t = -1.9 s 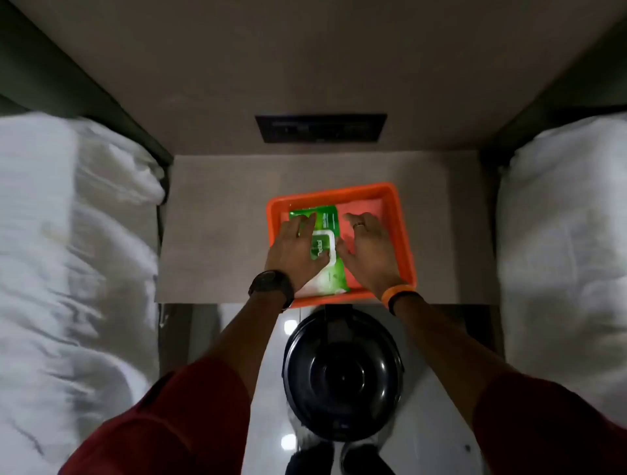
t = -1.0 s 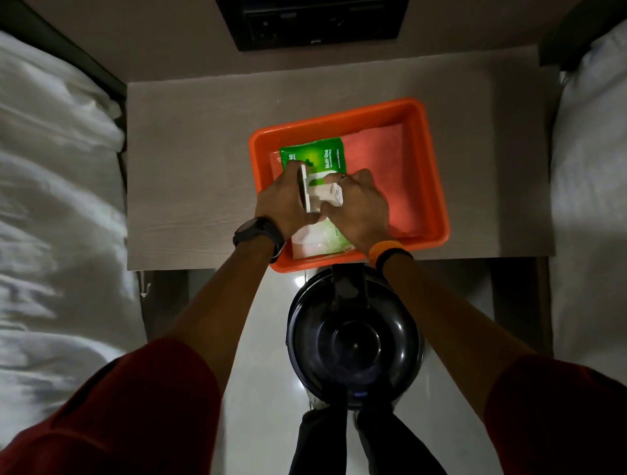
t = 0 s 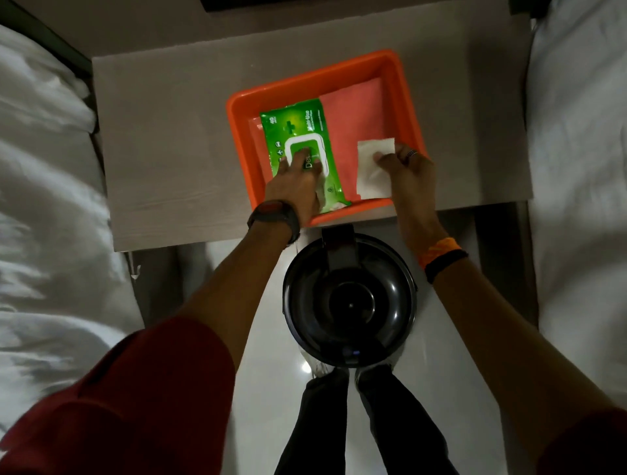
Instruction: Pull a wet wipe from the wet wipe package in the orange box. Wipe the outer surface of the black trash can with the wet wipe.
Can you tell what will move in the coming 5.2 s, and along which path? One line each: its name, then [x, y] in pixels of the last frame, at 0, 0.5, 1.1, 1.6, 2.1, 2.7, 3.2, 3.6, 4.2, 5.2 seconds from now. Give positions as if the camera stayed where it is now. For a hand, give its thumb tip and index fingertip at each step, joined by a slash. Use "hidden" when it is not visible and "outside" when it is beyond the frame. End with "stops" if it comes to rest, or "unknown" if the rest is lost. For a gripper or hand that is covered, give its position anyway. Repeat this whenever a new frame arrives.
white wet wipe: [375, 168] [444, 299] [430, 319] [405, 299] [407, 284] [393, 282] [410, 313] [421, 291] [368, 334] [391, 308]
black pedal trash can: [350, 299] [355, 305] [370, 327] [376, 327] [371, 334] [373, 338] [375, 342] [373, 344] [368, 333] [370, 330]
left hand: [308, 197]/[316, 167] [406, 280]/[410, 261] [379, 345]/[384, 332] [357, 351]/[363, 339] [355, 365]/[362, 354] [368, 384]/[375, 373] [376, 379]/[383, 371] [360, 354]/[368, 348] [331, 339]/[335, 331] [347, 303]/[353, 300]
right hand: [380, 165]/[376, 162] [448, 294]/[446, 289] [438, 332]/[435, 317] [402, 317]/[405, 294] [405, 294]/[405, 275] [385, 296]/[382, 278] [404, 334]/[397, 312] [418, 299]/[418, 284] [369, 361]/[360, 335] [401, 326]/[387, 307]

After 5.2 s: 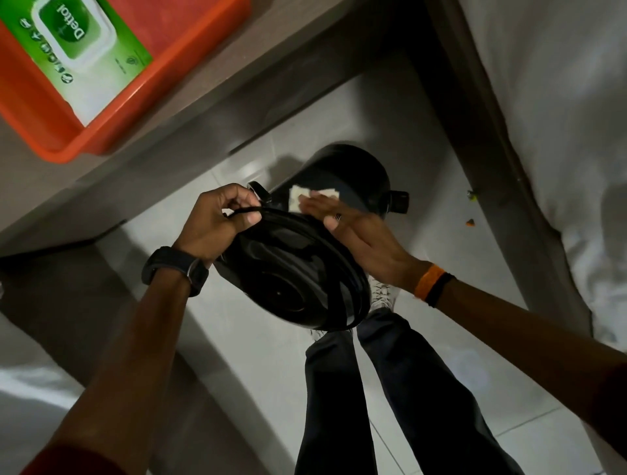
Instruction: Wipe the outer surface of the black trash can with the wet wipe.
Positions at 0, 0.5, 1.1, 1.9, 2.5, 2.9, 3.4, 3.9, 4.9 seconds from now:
white wet wipe: [311, 199] [330, 212] [367, 187] [348, 226] [369, 176] [346, 219] [336, 136] [349, 149] [370, 170]
black pedal trash can: [309, 240] [301, 234] [304, 235] [310, 229] [311, 216] [300, 210] [287, 207] [299, 238] [292, 232]
left hand: [255, 217]/[258, 210] [235, 193]/[242, 176] [306, 187]/[302, 180] [315, 147]/[309, 188] [304, 145]/[298, 199] [263, 107]/[260, 158] [307, 150]/[282, 181] [292, 159]/[264, 195] [279, 147]/[254, 183]
right hand: [329, 216]/[308, 201] [343, 250]/[328, 216] [368, 201]/[362, 186] [354, 265]/[347, 233] [368, 199]/[366, 179] [359, 250]/[344, 226] [341, 143]/[331, 141] [370, 183]/[371, 169] [369, 189]/[368, 174]

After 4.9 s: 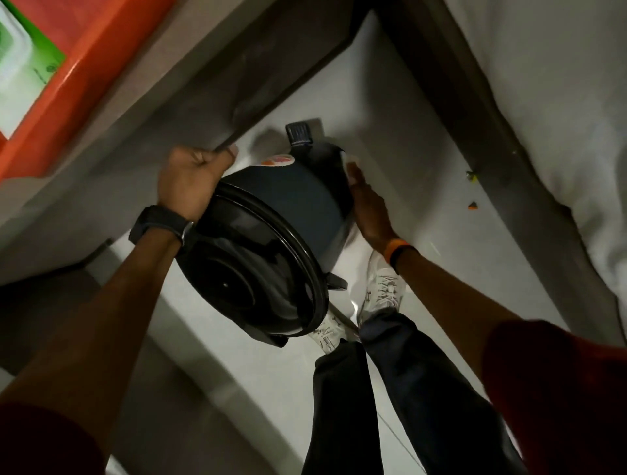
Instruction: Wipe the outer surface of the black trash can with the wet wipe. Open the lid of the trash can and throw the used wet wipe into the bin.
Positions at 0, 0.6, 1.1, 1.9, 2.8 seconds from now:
white wet wipe: [350, 161] [356, 162] [362, 163] [329, 162] [254, 243]
black pedal trash can: [269, 238] [264, 234] [252, 238] [272, 227] [262, 227]
left hand: [236, 147]/[213, 190] [370, 250]/[351, 255] [325, 268]/[311, 230] [231, 254]/[169, 217] [127, 311]/[145, 294]
right hand: [350, 182]/[349, 166] [372, 229]/[370, 236] [357, 154]/[352, 155] [328, 164]/[330, 180] [264, 230]/[281, 229]

